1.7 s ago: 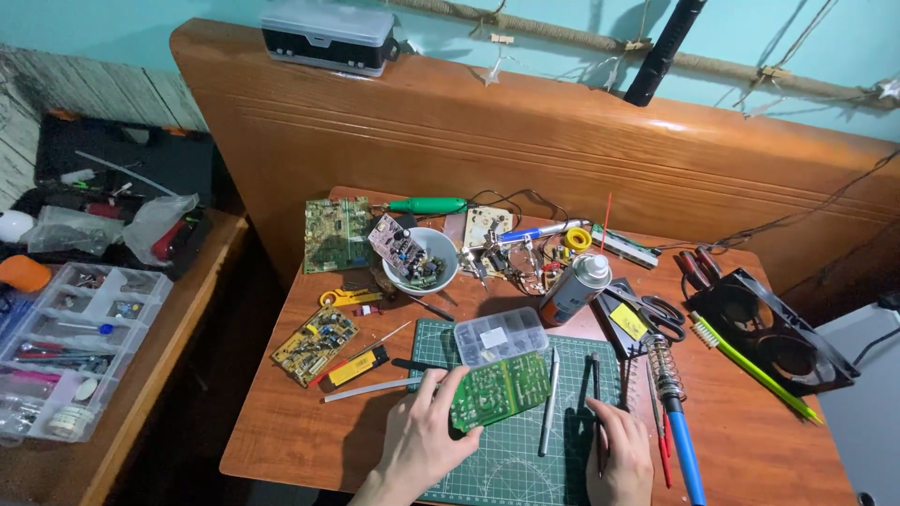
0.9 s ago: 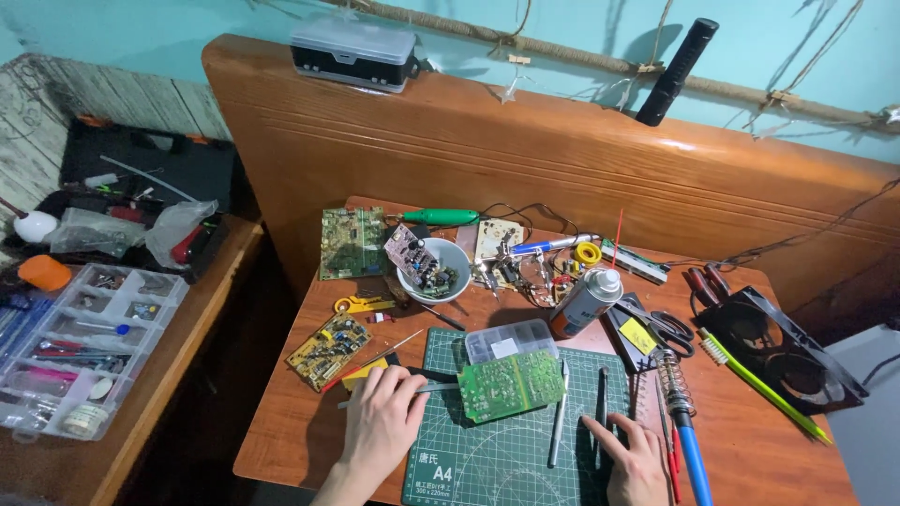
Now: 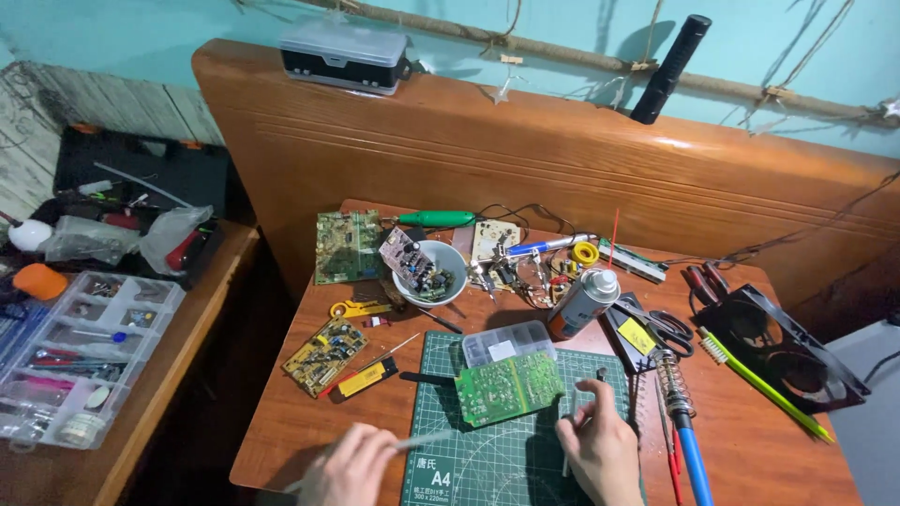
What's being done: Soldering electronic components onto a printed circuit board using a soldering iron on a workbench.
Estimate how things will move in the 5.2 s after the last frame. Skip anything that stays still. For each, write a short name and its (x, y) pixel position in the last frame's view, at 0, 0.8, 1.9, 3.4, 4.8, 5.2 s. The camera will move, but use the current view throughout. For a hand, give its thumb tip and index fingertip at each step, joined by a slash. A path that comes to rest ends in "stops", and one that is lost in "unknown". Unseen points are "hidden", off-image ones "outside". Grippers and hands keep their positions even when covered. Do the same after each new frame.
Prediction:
translucent hot glue stick: (371, 458) (428, 476) (427, 483) stops
silver craft knife: (570, 443) (532, 487) (514, 503) stops
left hand: (396, 454)/(395, 444) (486, 465)/(479, 457) (490, 468)/(482, 477) (486, 474)/(479, 484) (488, 462)/(475, 489) (490, 466)/(477, 487)
right hand: (565, 423)/(576, 394) (535, 480)/(521, 489) (508, 500)/outside (513, 499)/outside (519, 494)/outside (515, 481)/outside

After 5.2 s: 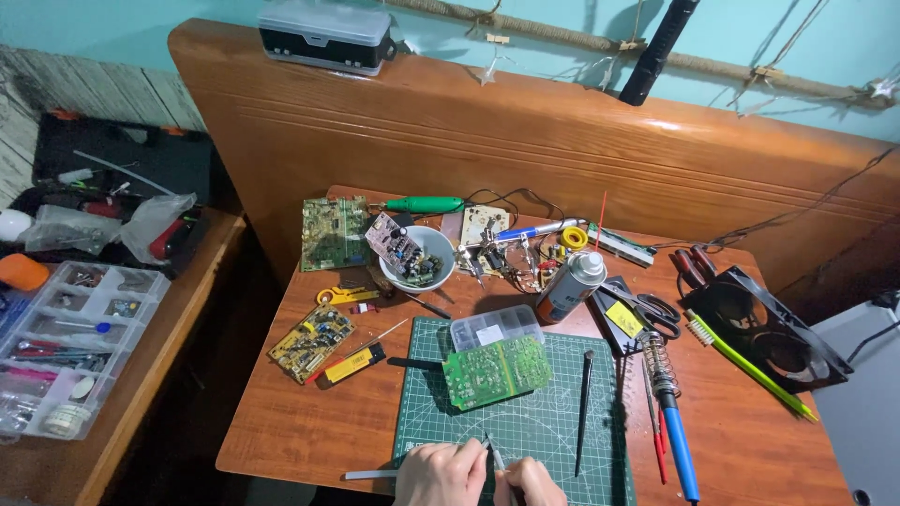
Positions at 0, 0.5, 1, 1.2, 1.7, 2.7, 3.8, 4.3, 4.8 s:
translucent hot glue stick: (419, 469) (415, 473) (398, 475) (406, 464) (418, 453) (416, 454) (420, 450) stops
left hand: (479, 449)/(466, 470) (478, 449)/(463, 467) (469, 457)/(452, 469) (476, 445)/(465, 451) (488, 437)/(475, 446) (482, 440)/(472, 448) (485, 434)/(473, 450) stops
right hand: (503, 463)/(511, 496) (505, 476)/(511, 504) (508, 473)/(514, 500) (506, 473)/(510, 490) (506, 474)/(511, 491) (513, 468)/(514, 495) (510, 485)/outside (507, 461)/(521, 492) (509, 464)/(524, 496)

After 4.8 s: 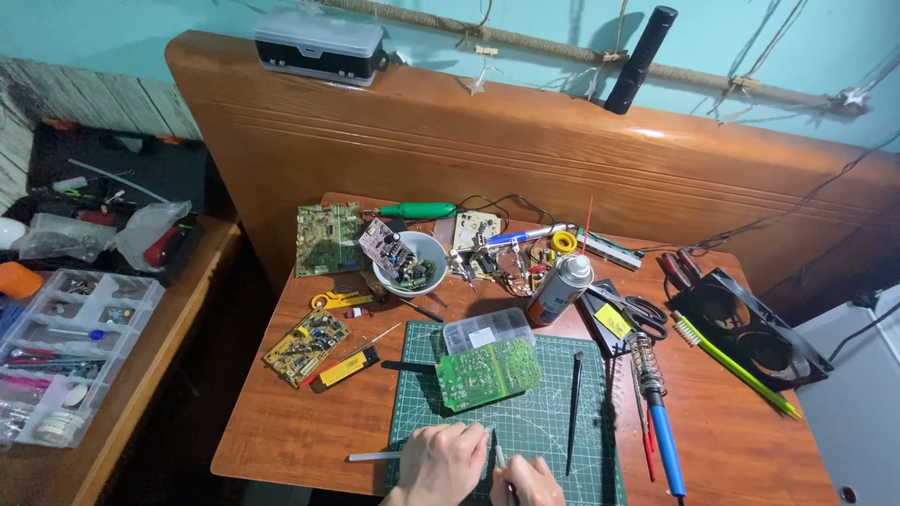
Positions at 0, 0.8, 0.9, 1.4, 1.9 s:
translucent hot glue stick: (420, 451) (409, 453) (409, 452) (408, 442) (403, 445)
right hand: (501, 463)/(516, 494) (508, 467)/(520, 497) (508, 468)/(519, 497) (502, 467)/(506, 484) (502, 460)/(504, 473)

